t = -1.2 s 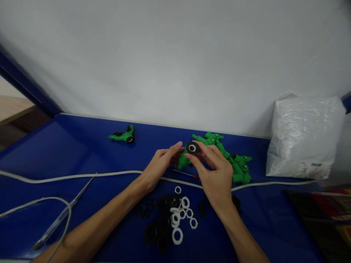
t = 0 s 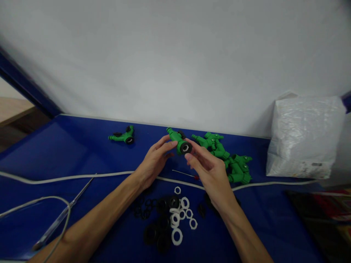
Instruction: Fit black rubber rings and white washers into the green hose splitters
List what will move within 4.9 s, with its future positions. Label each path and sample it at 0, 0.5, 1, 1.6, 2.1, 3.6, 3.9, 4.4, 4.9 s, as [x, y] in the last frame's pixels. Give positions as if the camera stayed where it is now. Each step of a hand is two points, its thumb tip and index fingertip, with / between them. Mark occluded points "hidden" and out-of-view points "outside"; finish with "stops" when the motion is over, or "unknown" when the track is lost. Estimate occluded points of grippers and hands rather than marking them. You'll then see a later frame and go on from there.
green Y hose splitter with black collar: [180, 142] [178, 145] [178, 145] [177, 150] [179, 152] [180, 149] [166, 144] [133, 138] [129, 139]
white washer: [186, 148] hidden hidden [183, 156] hidden hidden hidden hidden hidden
left hand: [178, 142]/[180, 138] [180, 146]/[179, 137] [180, 145]/[179, 139] [181, 143]/[181, 146] [184, 147]/[181, 147] [181, 153]/[180, 145] [165, 146]/[166, 144] [133, 141]/[135, 137] [182, 154]/[183, 154]
right hand: [187, 155]/[185, 140] [186, 154]/[183, 143] [185, 155]/[182, 144] [184, 156]/[180, 149] [183, 160]/[186, 158] [181, 158]/[186, 155] [184, 156]/[183, 149] [187, 155]/[183, 151] [210, 146]/[204, 147]

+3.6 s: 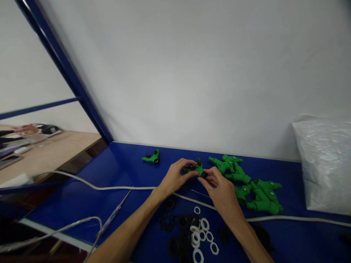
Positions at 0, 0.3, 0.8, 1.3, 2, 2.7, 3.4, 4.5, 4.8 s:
green Y hose splitter with black collar: [197, 169] [185, 165] [159, 159] [156, 160] stops
green Y hose splitter: [221, 164] [221, 164] [221, 164] [221, 164] [220, 165] [204, 168] [194, 172] [197, 168] [198, 166]
left hand: [197, 172]/[197, 165] [184, 166]/[185, 164] [159, 161]/[161, 158] [199, 174]/[201, 174] [199, 177]/[201, 178] [198, 167]/[198, 161] [199, 165]/[199, 163] stops
right hand: [198, 176]/[202, 175] [201, 175]/[200, 169] [203, 174]/[200, 171] [224, 167]/[220, 169] [218, 175]/[216, 167] [212, 167]/[211, 166] [219, 208]/[214, 204] [208, 172]/[206, 168] [210, 171]/[209, 166]

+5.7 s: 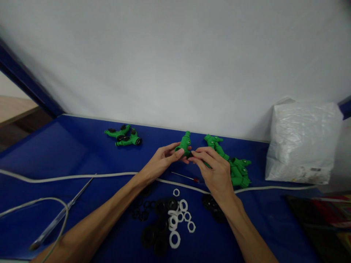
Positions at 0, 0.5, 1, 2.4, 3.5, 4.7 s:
small black valve knob: [189, 153] [187, 156] [191, 153] [189, 154] [189, 156] [179, 150]
left hand: [185, 151]/[190, 145] [179, 141]/[191, 145] [181, 143]/[191, 144] [182, 144]/[188, 141] [182, 146]/[188, 144] [174, 136]/[183, 142]
right hand: [193, 157]/[190, 158] [188, 160]/[187, 160] [190, 157]/[192, 159] [192, 157]/[190, 157] [187, 160]/[190, 160] [221, 202]/[220, 204]

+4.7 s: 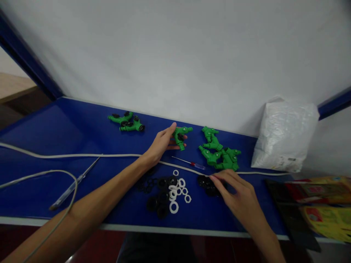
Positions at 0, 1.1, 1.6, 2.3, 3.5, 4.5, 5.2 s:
right hand: [213, 179]/[213, 181] [223, 200]/[217, 193] [211, 199]/[201, 187] [207, 190]/[198, 181] [222, 197]/[220, 185] [226, 203]/[223, 195] [225, 189]/[222, 189]

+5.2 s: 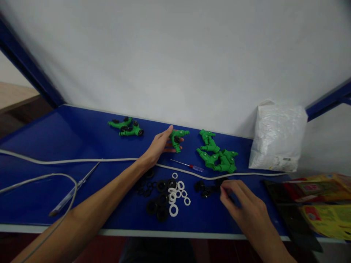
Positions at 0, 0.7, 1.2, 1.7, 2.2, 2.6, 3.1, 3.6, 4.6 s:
screwdriver with red and blue handle: [187, 165] [187, 165] [187, 165] [187, 165] [187, 165] [187, 165] [187, 166] [197, 161] [204, 138]
small black valve knob: [177, 140] [181, 139] [182, 143] [182, 145] [183, 145] [181, 145] hidden hidden [179, 137]
left hand: [175, 126]/[181, 133] [181, 131]/[183, 132] [185, 135]/[185, 133] [186, 139]/[187, 135] [186, 135]/[187, 136] [182, 133]/[184, 133] [182, 138]/[181, 131] [177, 132]/[175, 127] [179, 134]/[176, 123]
right hand: [223, 190]/[220, 190] [187, 140]/[185, 142] [185, 145]/[185, 148] [184, 148]/[188, 147] [183, 147]/[188, 147] [183, 150]/[187, 145] [190, 167]/[190, 167] [200, 161]/[199, 162] [207, 141]/[205, 142]

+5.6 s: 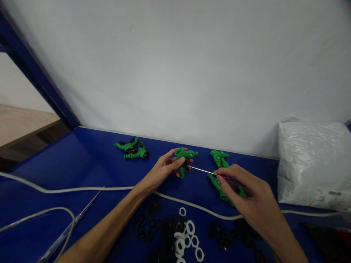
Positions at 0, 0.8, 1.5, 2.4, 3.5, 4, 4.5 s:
green Y hose splitter: [184, 158] [178, 156] [179, 159] [178, 167] [178, 168] hidden hidden
screwdriver with red and blue handle: [213, 174] [197, 172] [197, 169] [193, 178] stops
small black valve knob: [185, 166] [181, 164] [181, 164] [173, 169] [175, 170] hidden hidden
left hand: [186, 159]/[188, 152] [181, 154]/[183, 152] [181, 154]/[183, 155] [180, 154]/[180, 170] [181, 156]/[182, 169] unknown
right hand: [219, 178]/[215, 177] [203, 175]/[196, 172] [212, 172]/[206, 174] [210, 185]/[195, 178] [201, 189]/[189, 183] [206, 187]/[194, 184] [208, 187]/[193, 182]

